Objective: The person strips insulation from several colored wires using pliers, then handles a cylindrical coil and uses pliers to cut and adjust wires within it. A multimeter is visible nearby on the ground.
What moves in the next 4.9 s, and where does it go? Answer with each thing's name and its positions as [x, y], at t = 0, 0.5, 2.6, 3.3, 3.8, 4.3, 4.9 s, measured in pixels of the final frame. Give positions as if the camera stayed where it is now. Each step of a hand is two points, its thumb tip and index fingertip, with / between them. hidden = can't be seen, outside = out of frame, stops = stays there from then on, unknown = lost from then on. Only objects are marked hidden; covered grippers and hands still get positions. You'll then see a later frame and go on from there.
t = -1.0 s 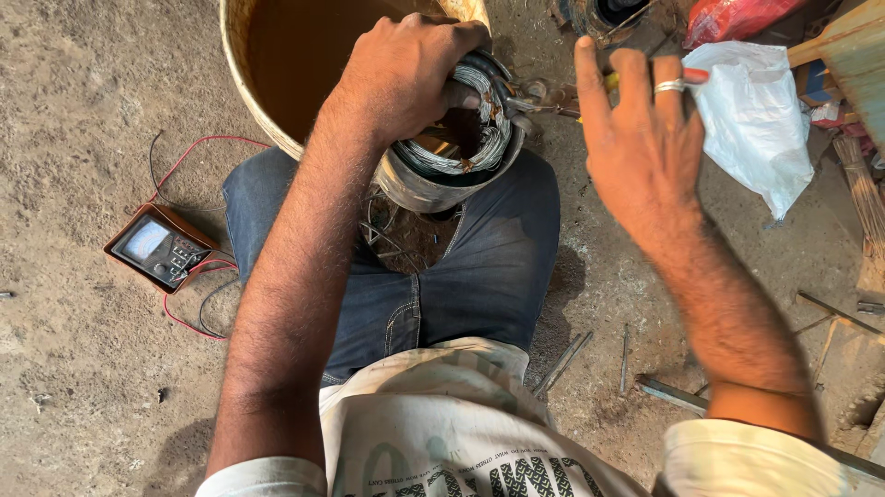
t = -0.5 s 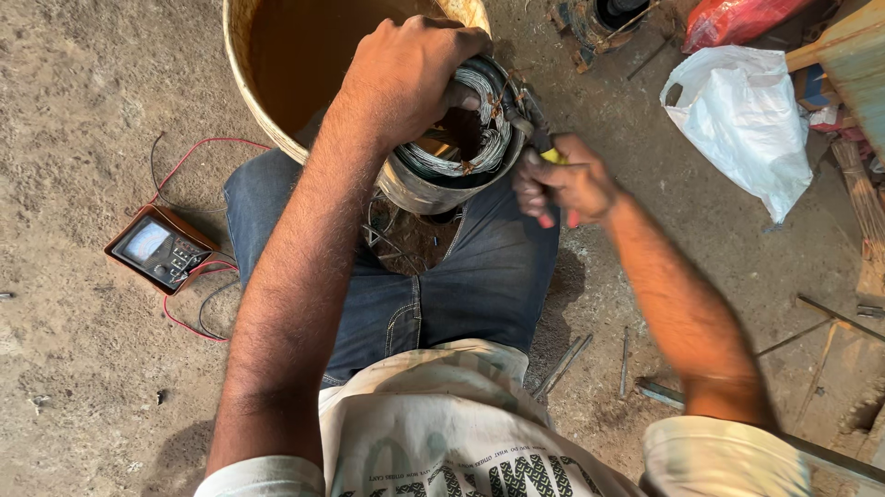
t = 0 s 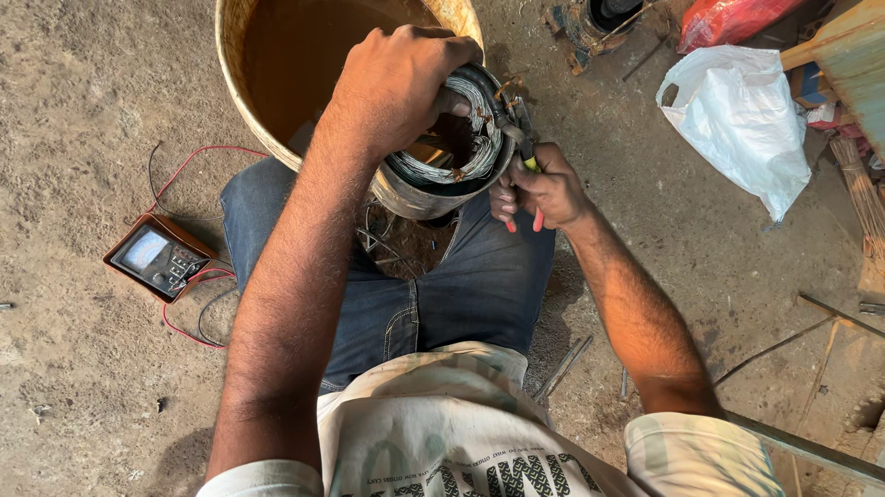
cylindrical motor stator with wire coil: [442, 141] [443, 144] [430, 163] [418, 175] hidden hidden [413, 183]
red and yellow handled pliers: [527, 159] [573, 159] [555, 215] [546, 228] stops
left hand: [469, 98]/[483, 43] [472, 102]/[482, 45] [441, 134]/[446, 85] [427, 153]/[439, 92] unknown
right hand: [495, 147]/[488, 176] [527, 161]/[540, 151] [538, 199]/[544, 189] [405, 195]/[425, 158] [419, 186]/[455, 158] [421, 185]/[443, 171] [421, 213]/[450, 190]

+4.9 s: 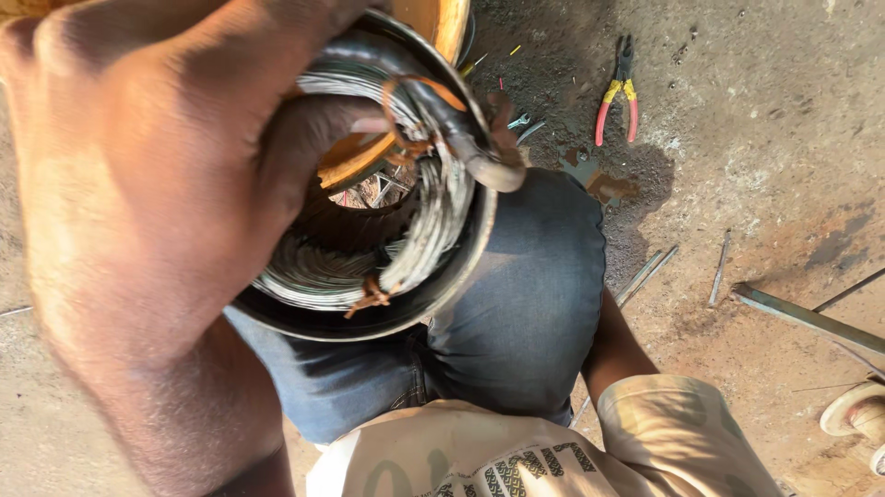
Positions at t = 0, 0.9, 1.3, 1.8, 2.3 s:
cylindrical motor stator with wire coil: [353, 186] [314, 206] [292, 192] [327, 163] [371, 125]
red and yellow handled pliers: [619, 90] [619, 90] [619, 90] [620, 88] [795, 26]
left hand: [325, 106]/[313, 6] [355, 95]/outside [325, 125]/[324, 6] [366, 86]/outside [371, 53]/outside
right hand: [436, 122]/[474, 75] [422, 101]/[460, 40] [575, 88]/[611, 64] [594, 84]/[642, 59] [671, 75]/[721, 31]

